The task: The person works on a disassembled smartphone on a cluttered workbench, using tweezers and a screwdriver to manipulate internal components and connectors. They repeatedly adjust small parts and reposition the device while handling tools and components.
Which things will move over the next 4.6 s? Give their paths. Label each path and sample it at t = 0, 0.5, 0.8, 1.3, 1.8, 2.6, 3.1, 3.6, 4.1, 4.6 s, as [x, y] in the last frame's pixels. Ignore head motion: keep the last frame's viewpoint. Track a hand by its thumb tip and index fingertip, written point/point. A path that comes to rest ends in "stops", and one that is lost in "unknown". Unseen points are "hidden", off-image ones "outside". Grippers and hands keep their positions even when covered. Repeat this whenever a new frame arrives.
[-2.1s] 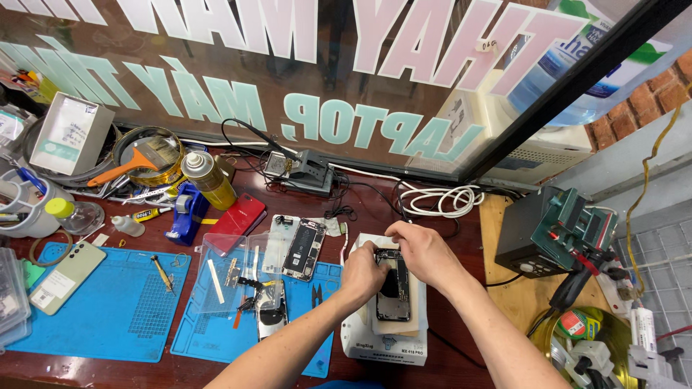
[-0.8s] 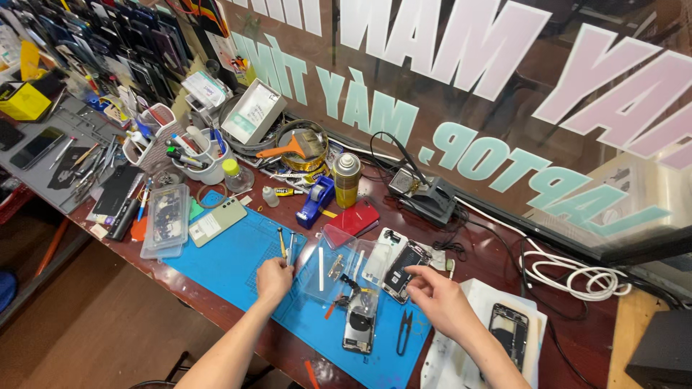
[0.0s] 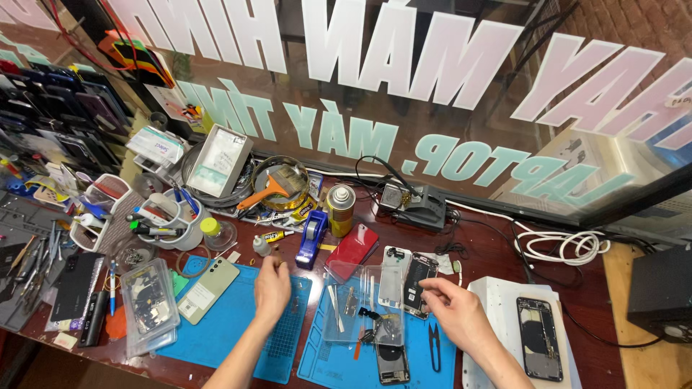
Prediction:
gold precision screwdriver: [368, 285] [527, 288] [582, 277] [565, 286] [560, 287] [560, 289] hidden hidden hidden hidden
left hand: [285, 263]/[280, 263] [512, 303]/[508, 294] [537, 296]/[533, 297] [536, 349]/[534, 307] [533, 353]/[532, 309] [536, 356]/[533, 309] [533, 354]/[531, 309] [530, 354]/[531, 309] [527, 327]/[522, 296] [510, 296]/[513, 285]
right hand: [423, 296]/[419, 284] [520, 287]/[512, 281] [580, 274]/[585, 250] [558, 282]/[560, 267] [554, 283]/[555, 268] [553, 287]/[554, 272] [546, 283]/[544, 273] [542, 282]/[537, 270] [544, 276]/[533, 270] [546, 277]/[538, 269]

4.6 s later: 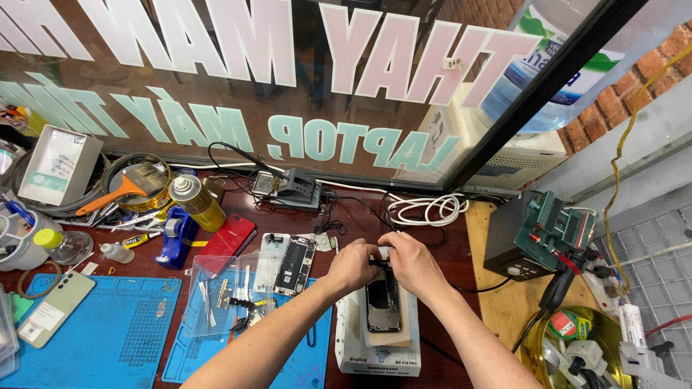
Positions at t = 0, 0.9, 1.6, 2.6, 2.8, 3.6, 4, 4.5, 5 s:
gold precision screwdriver: hidden [395, 253] [401, 252] [407, 260] [404, 261] hidden hidden [418, 244] [407, 250]
right hand: [388, 248]/[383, 241] [402, 252]/[391, 240] [403, 250]/[399, 237] [410, 256]/[415, 239] [409, 259]/[413, 239] [385, 285]/[396, 272] [399, 260]/[404, 260] [414, 234]/[411, 245] [405, 241]/[400, 250]

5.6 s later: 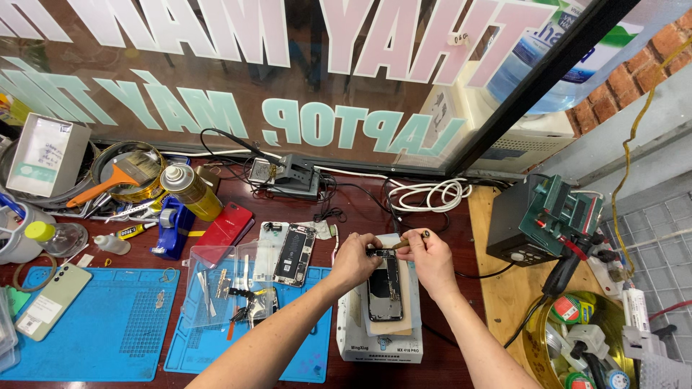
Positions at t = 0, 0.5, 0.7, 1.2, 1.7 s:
gold precision screwdriver: [411, 240] [415, 237] [421, 240] [419, 248] [426, 253]
right hand: [412, 232]/[403, 238] [422, 223]/[412, 233] [431, 226]/[418, 235] [419, 239]/[414, 247] [433, 243]/[423, 249]

